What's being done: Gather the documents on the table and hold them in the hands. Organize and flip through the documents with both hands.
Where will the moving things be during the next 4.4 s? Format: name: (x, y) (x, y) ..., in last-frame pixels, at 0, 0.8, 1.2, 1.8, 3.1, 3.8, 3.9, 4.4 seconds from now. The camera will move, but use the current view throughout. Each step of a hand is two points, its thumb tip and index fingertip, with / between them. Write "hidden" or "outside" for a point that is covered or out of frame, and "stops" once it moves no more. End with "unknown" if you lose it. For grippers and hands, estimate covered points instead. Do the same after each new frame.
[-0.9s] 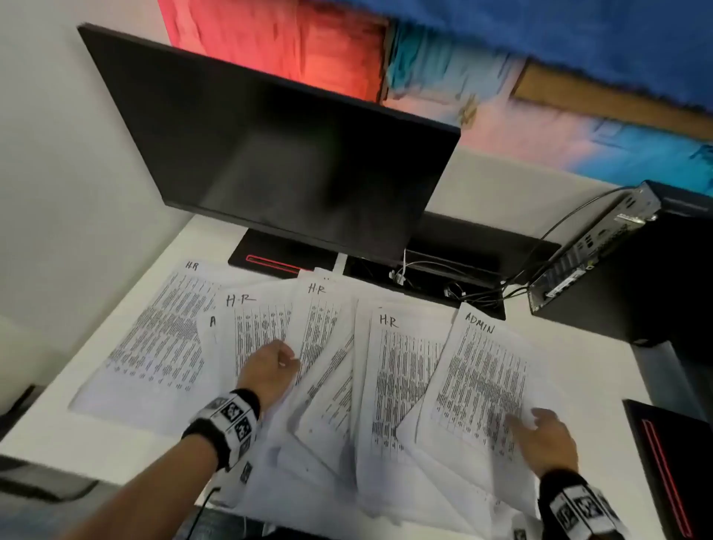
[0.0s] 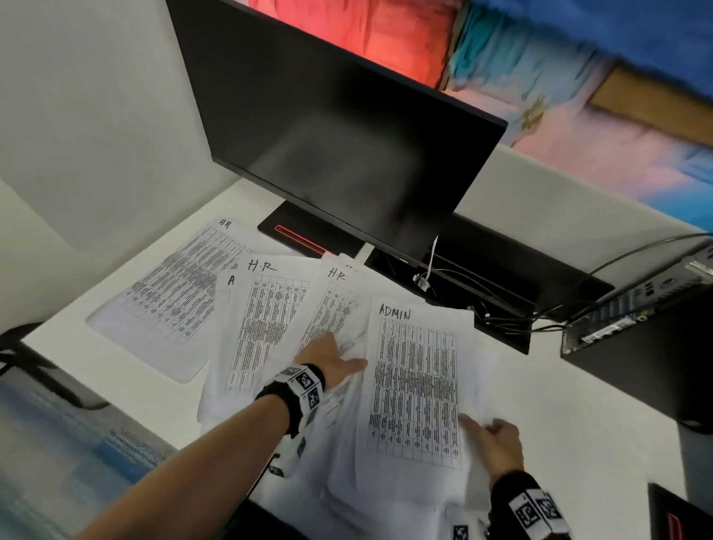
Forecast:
stack of printed documents: (373, 390) (361, 382) (379, 384) (367, 391) (359, 451) (401, 368) (427, 339) (444, 240)
printed sheet marked HR: (178, 295) (178, 295) (178, 295) (204, 303) (330, 320) hidden hidden hidden
left hand: (366, 360)/(331, 340) (286, 330)/(240, 322) (345, 362)/(324, 330) (185, 306)/(126, 293) (321, 286)/(326, 289) (358, 354)/(355, 321) (362, 344)/(366, 306) (366, 257)/(349, 207)
right hand: (461, 418)/(490, 422) (428, 396)/(432, 384) (429, 375)/(450, 371) (416, 382)/(443, 383) (431, 367)/(424, 389) (440, 405)/(442, 397) (465, 398)/(464, 381) (454, 317)/(471, 283)

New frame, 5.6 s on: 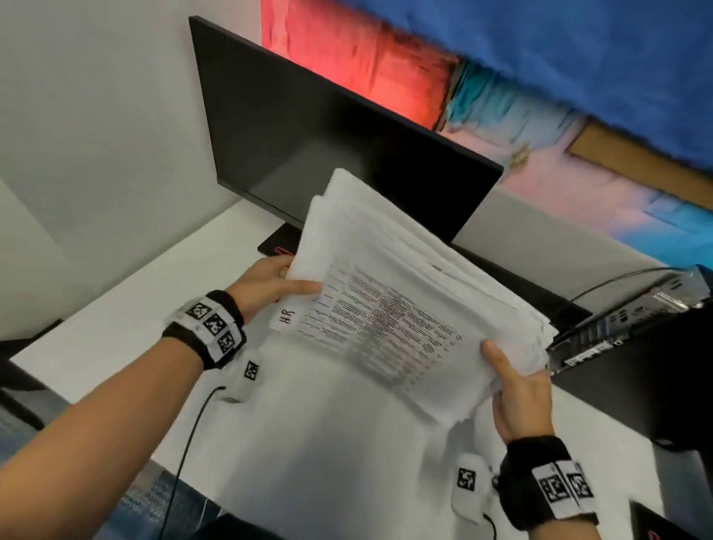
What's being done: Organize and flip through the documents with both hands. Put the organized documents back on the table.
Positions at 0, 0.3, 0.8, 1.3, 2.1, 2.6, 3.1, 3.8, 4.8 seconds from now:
stack of printed documents: (407, 306) (407, 316) (406, 331) (407, 324) (406, 322) (414, 324) (420, 328) (415, 289) (203, 314)
left hand: (324, 284)/(320, 269) (334, 295)/(325, 274) (340, 295)/(327, 285) (340, 243)/(330, 257) (362, 289)/(350, 273) (362, 298)/(354, 280) (365, 300)/(357, 290) (401, 237)/(376, 202) (152, 294)/(149, 295)
right hand: (484, 348)/(494, 327) (471, 354)/(490, 329) (462, 371)/(478, 353) (498, 337)/(493, 336) (457, 368)/(469, 354) (463, 367)/(476, 349) (463, 369)/(481, 351) (444, 308)/(441, 305) (332, 364)/(329, 365)

